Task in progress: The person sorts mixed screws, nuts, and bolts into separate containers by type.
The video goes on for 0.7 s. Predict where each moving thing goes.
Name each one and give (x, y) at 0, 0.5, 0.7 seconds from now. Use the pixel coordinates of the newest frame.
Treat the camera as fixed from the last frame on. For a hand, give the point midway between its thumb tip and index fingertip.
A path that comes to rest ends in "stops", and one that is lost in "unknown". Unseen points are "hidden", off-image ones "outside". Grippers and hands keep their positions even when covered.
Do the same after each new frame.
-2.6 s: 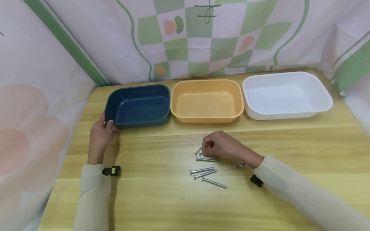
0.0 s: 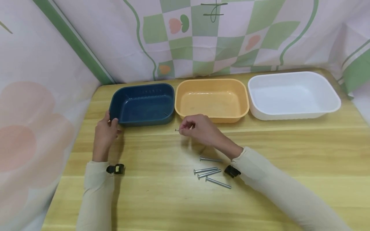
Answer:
small silver screw: (179, 130) (171, 120) (170, 118)
right hand: (188, 132) (181, 121) (180, 120)

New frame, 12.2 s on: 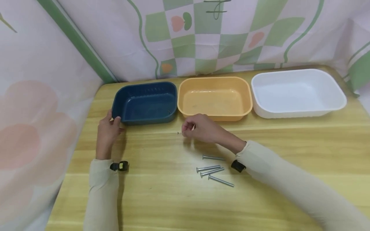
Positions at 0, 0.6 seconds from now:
small silver screw: (180, 133) (166, 117)
right hand: (192, 134) (177, 119)

